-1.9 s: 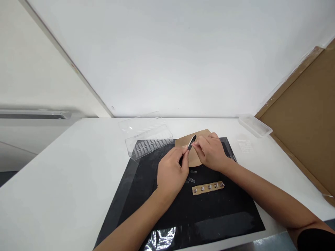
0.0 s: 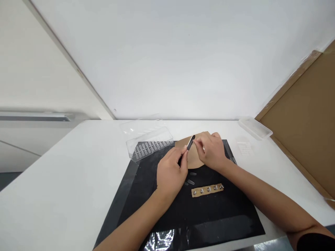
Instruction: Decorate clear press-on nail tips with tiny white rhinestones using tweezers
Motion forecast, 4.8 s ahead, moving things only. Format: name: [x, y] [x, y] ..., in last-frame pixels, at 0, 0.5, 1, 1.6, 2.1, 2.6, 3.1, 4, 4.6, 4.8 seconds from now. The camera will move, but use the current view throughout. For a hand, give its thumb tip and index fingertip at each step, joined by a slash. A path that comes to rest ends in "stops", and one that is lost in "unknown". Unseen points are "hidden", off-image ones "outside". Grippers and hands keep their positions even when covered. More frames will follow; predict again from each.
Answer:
black curved nail file: [185, 152] [184, 154] [184, 153] [185, 153] [186, 153] [158, 169] [141, 182] [144, 183] stops
clear press-on nail tip: [194, 141] [189, 149] [192, 143] [192, 143] [193, 149] [207, 169] [205, 179] [206, 182] stops
left hand: [186, 152]/[189, 154] [185, 152]/[189, 155] [187, 152]/[190, 156] [187, 152]/[190, 155] [187, 153]/[190, 154] [161, 167]/[162, 164] [166, 165]/[165, 170] [206, 181]/[202, 182] [208, 184]/[204, 188] [207, 184]/[201, 188]
right hand: [195, 141]/[198, 146] [191, 145]/[196, 151] [194, 144]/[197, 148] [194, 142]/[198, 148] [194, 149]/[199, 152] [209, 170]/[219, 174] [208, 178]/[221, 186] [209, 183]/[219, 192] [206, 185]/[218, 194] [205, 184]/[211, 184]

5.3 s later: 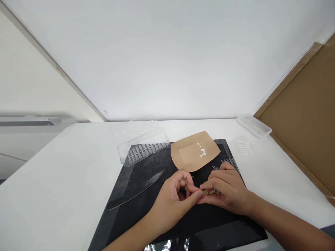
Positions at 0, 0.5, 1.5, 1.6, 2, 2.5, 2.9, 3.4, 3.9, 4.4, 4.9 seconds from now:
black curved nail file: [138, 190] [138, 190] [138, 190] [138, 190] [138, 190] [138, 190] [142, 188] [147, 184] [127, 196] [100, 203] [99, 203]
left hand: [204, 191]/[192, 189] [200, 186]/[190, 189] [188, 191]/[194, 197] [195, 206]/[195, 217] [218, 244]/outside outside [165, 173]/[167, 176] [152, 188]/[151, 180] [129, 200]/[129, 197] [108, 195]/[105, 194] [115, 189]/[117, 188]
right hand: [198, 194]/[205, 189] [198, 194]/[205, 194] [204, 185]/[210, 188] [204, 185]/[211, 189] [209, 190]/[212, 194] outside [222, 202]/[239, 218] [217, 196]/[233, 211] [216, 197]/[231, 212] [213, 200]/[228, 212] [212, 199]/[226, 212]

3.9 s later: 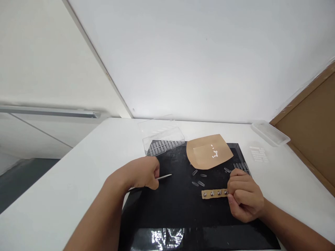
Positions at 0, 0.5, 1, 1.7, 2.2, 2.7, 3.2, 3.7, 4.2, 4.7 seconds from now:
black curved nail file: [152, 181] [130, 183] [132, 182] [153, 167] [166, 167] [162, 171] [162, 171] [162, 171] [162, 171] [170, 172]
clear press-on nail tip: [195, 172] [195, 172] [195, 172] [195, 172] [195, 172] [195, 172] [196, 173] [214, 181] [218, 180] [222, 166]
left hand: [151, 185]/[152, 182] [134, 179]/[132, 178] [140, 175]/[141, 175] [159, 166]/[162, 166] [178, 170]/[181, 169] [194, 178]/[194, 176] [193, 174]/[191, 177] [216, 184]/[209, 188] [219, 183]/[215, 189] [181, 180]/[181, 175]
right hand: [229, 194]/[244, 209] [226, 197]/[240, 209] [224, 196]/[238, 209] [224, 197]/[239, 210] [224, 197]/[238, 210] [223, 197]/[237, 210] [223, 194]/[236, 208] [213, 191]/[215, 179] [218, 184]/[215, 172] [228, 167]/[221, 165]

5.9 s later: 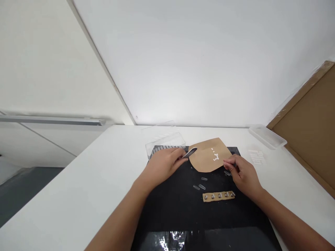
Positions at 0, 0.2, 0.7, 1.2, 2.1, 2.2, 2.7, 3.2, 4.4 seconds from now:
black curved nail file: [182, 158] [187, 154] [197, 157] [195, 158] [195, 155] [195, 154] stops
clear press-on nail tip: [224, 162] [224, 162] [223, 160] [205, 150] [199, 154] [200, 150] [199, 148] [202, 145] [200, 145]
left hand: [186, 159]/[183, 160] [192, 153]/[193, 151] [200, 157]/[201, 157] [200, 157]/[200, 169] [198, 158]/[197, 173] [197, 158]/[196, 173] [197, 159]/[195, 174] [198, 159]/[195, 174] [197, 158]/[195, 171]
right hand: [226, 162]/[226, 166] [226, 162]/[226, 166] [225, 161]/[224, 163] [206, 149]/[210, 155] [200, 152]/[204, 157] [201, 148]/[205, 153] stops

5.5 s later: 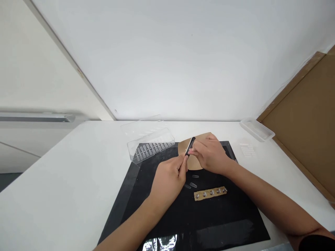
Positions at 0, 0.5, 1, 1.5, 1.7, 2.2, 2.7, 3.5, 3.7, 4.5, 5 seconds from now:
clear press-on nail tip: [189, 151] [190, 148] [192, 147] [201, 141] [201, 140] [203, 139] [200, 142] [201, 141] [199, 143] [195, 144] [194, 143]
left hand: [187, 157]/[185, 171] [188, 158]/[186, 172] [189, 159]/[192, 161] [189, 157]/[183, 156] [188, 158]/[184, 157] [185, 156]/[184, 157] [191, 160]/[191, 167] [189, 158]/[188, 170] [190, 159]/[188, 172] stops
right hand: [190, 147]/[197, 152] [192, 147]/[198, 152] [193, 146]/[201, 151] [203, 139]/[208, 144] [203, 138]/[208, 144] [205, 137]/[209, 143] [200, 139]/[205, 145] [203, 140]/[205, 144] [199, 142]/[203, 147] [196, 144]/[201, 149] [195, 145]/[201, 150]

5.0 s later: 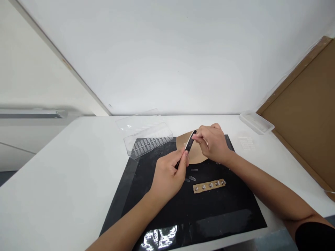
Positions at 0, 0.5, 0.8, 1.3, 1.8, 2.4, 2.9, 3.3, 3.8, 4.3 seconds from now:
black curved nail file: [185, 151] [186, 151] [186, 151] [186, 150] [187, 151] [187, 151] [156, 174] [150, 176] [144, 178] [144, 178]
clear press-on nail tip: [192, 137] [195, 136] [194, 137] [192, 139] [192, 144] [195, 143] [211, 154] [208, 171] [202, 181] [205, 178]
left hand: [188, 154]/[187, 168] [188, 155]/[187, 170] [187, 155]/[187, 169] [188, 155]/[187, 170] [188, 156]/[188, 170] [188, 154]/[186, 169] [163, 174]/[173, 172] unknown
right hand: [193, 139]/[199, 145] [194, 138]/[201, 143] [193, 139]/[201, 144] [192, 139]/[199, 144] [194, 139]/[203, 145] [195, 141]/[203, 145] [213, 154]/[220, 156] [209, 172]/[220, 177] [206, 181]/[216, 190] [208, 179]/[220, 193]

